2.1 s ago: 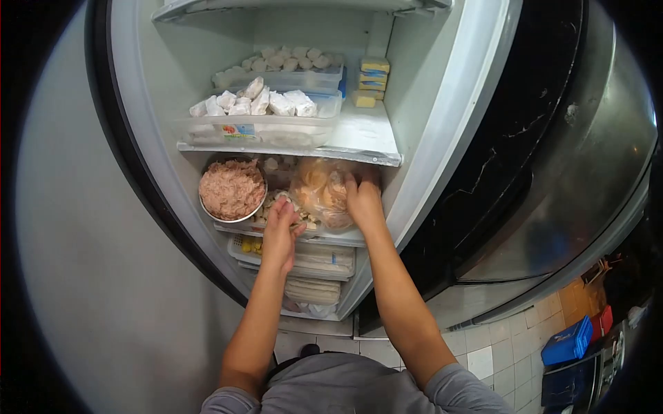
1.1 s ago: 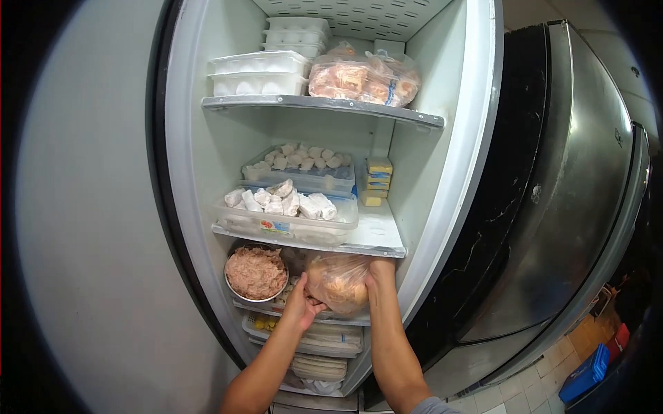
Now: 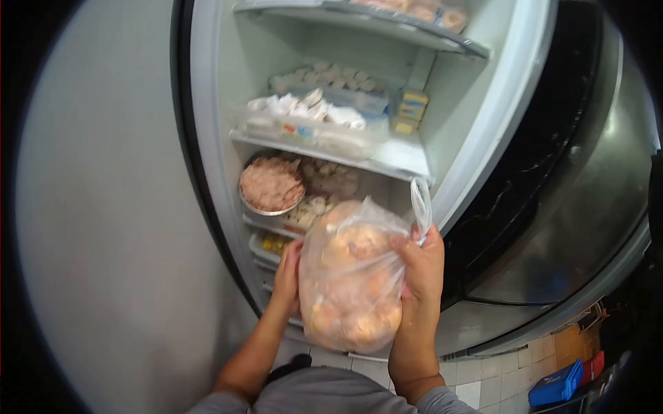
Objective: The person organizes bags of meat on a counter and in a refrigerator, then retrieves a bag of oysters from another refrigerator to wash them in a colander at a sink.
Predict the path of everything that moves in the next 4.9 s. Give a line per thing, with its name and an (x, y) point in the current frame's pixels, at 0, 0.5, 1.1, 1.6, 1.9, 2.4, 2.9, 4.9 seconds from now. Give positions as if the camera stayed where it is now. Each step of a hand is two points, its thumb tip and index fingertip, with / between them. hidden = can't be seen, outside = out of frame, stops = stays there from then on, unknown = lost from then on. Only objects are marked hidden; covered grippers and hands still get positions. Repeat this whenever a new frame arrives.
large clear bag of orange-pink meat: (352, 277) (463, 204) outside outside outside outside outside outside
left hand: (297, 253)/(304, 240) (431, 353)/(326, 290) outside outside (408, 23)/(384, 3) (428, 9)/outside (425, 13)/outside (408, 6)/outside
right hand: (394, 237)/(411, 229) (615, 124)/(623, 127) outside outside outside outside outside outside

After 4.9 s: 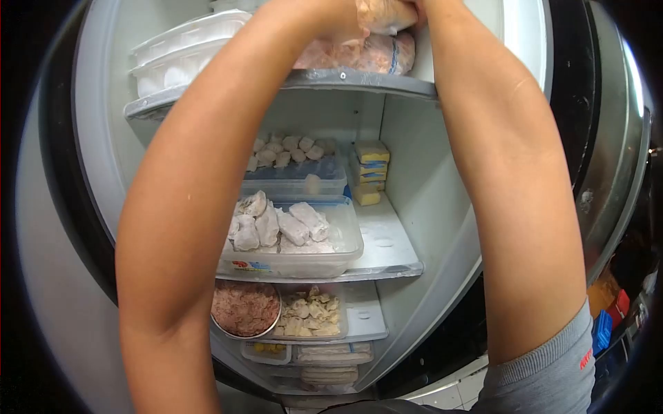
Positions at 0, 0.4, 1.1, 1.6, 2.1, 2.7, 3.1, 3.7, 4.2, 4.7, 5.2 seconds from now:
large clear bag of orange-pink meat: (381, 14) outside outside outside outside outside outside outside outside outside outside
left hand: (350, 51)/(354, 18) (371, 28)/outside (375, 33)/outside (368, 32)/outside (356, 50)/(337, 2) (354, 38)/(369, 7) (358, 44)/(363, 21) (377, 45)/(370, 12) outside/(229, 390) unknown
right hand: outside/(365, 3) outside/(403, 10) (392, 7)/outside (376, 20)/outside outside outside/(385, 7) outside/(356, 1) outside/(400, 5) (383, 10)/outside (498, 91)/(512, 45) unknown

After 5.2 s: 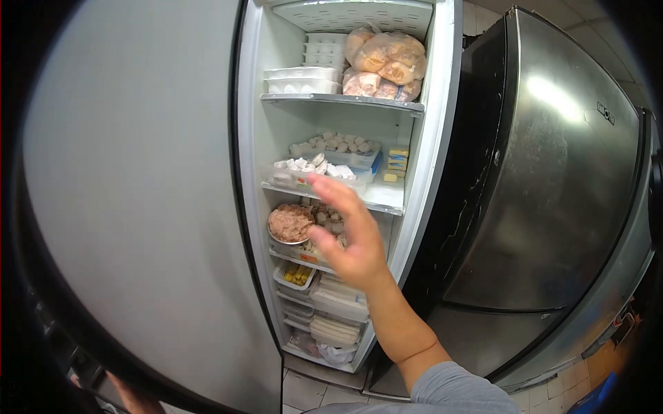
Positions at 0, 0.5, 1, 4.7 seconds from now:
plain grey freezer door: (145, 207) (301, 205) (301, 218) (253, 191)
grey refrigerator door with gold handle: hidden (112, 227) (112, 227) (106, 199)
left hand: (108, 368)/(113, 349) outside/(291, 397) (182, 276)/(178, 259) (96, 249)/(94, 243)
right hand: (316, 230)/(321, 182) (338, 407)/(454, 244) (399, 214)/(427, 195) (196, 264)/(202, 263)

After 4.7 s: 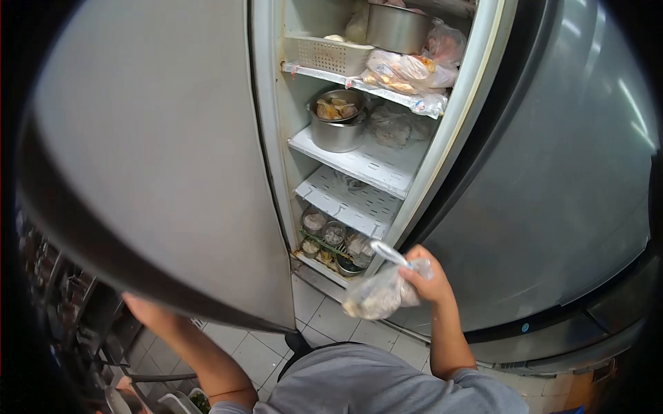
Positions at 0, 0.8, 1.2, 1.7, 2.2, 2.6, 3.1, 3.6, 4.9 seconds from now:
grey refrigerator door with gold handle: (166, 166) (378, 130) (378, 130) hidden hidden hidden hidden hidden hidden
small knotted clear bag of oysters: (381, 293) (282, 264) (209, 202) (174, 160) (152, 158) (145, 151) (111, 150) (90, 166) (69, 178)
steel colander bowl: hidden hidden hidden (67, 205) (67, 205) (67, 205) (68, 211) (64, 211) (74, 151)
left hand: (158, 286)/(145, 262) (248, 267)/(258, 266) (176, 241)/(184, 244) (149, 253)/(151, 258) (142, 249)/(146, 254) (100, 187)/(102, 190) (72, 213)/(76, 217) (63, 215)/(65, 220) (74, 158)/(73, 160)
right hand: (401, 270)/(408, 264) (281, 246)/(289, 241) (204, 185)/(209, 184) (168, 148)/(170, 146) (147, 145)/(149, 145) (138, 143)/(142, 143) (106, 143)/(108, 143) (84, 158)/(85, 158) (74, 153)/(74, 151)

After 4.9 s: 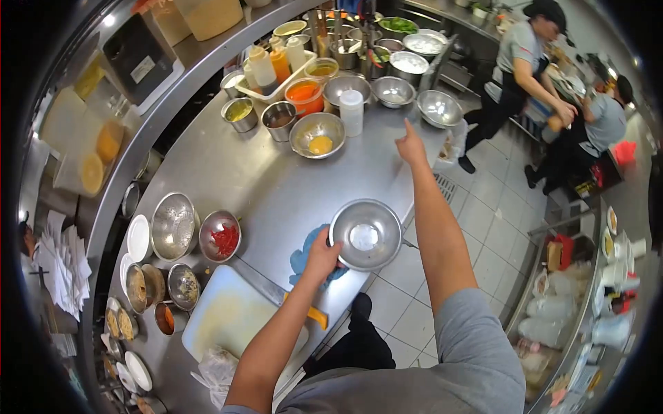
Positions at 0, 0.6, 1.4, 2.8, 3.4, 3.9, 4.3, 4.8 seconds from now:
small knotted clear bag of oysters: (218, 375) (218, 375) (218, 375) (218, 375) (218, 375) (218, 375) (218, 373) (220, 355)
steel colander bowl: (365, 235) (364, 204) (392, 149) hidden hidden hidden hidden hidden
small steel bowl: (394, 92) (395, 112) (388, 144) (396, 80) (389, 112) stops
shiny steel mixing bowl: (439, 109) (439, 109) (439, 109) (405, 116) (389, 125) stops
left hand: (340, 243)/(337, 229) (339, 223)/(330, 211) (366, 156)/(365, 152) (397, 100)/(396, 95) (336, 298)/(335, 275) (214, 397)/(199, 392) (202, 378)/(191, 369) (213, 388)/(211, 382)
right hand: (397, 141)/(405, 120) (398, 131)/(403, 126) (434, 134)/(442, 119) (414, 136)/(418, 124) (355, 297)/(351, 293) (218, 383)/(207, 376) (214, 376)/(199, 369) (216, 339)/(207, 333)

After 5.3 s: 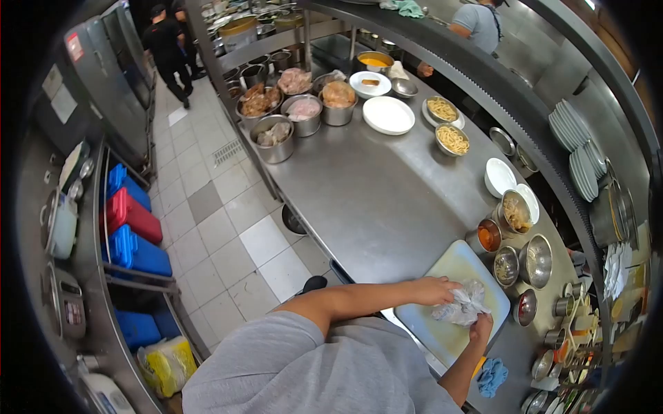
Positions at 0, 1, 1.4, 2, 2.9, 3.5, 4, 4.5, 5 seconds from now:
small steel bowl: (539, 402) (539, 402) (539, 402) (539, 402) (539, 402) (539, 402) (539, 403) (540, 405) (491, 408)
cylindrical steel container of oysters: (273, 139) (392, 224) (420, 248) (414, 244) (416, 242) (428, 253) stops
left hand: (440, 299)/(446, 301) (374, 250)/(370, 238) (418, 265)/(434, 253) (422, 260)/(430, 235) (424, 251)/(425, 230) (459, 284)/(463, 275) (471, 376)/(469, 369) (478, 391)/(478, 387) (433, 393)/(431, 388)
right hand: (478, 314)/(480, 306) (453, 318)/(461, 309) (436, 318)/(454, 305) (437, 332)/(458, 318) (442, 329)/(463, 315) (506, 408)/(506, 407) (534, 403)/(535, 403) (550, 406)/(544, 411) outside/(508, 409)

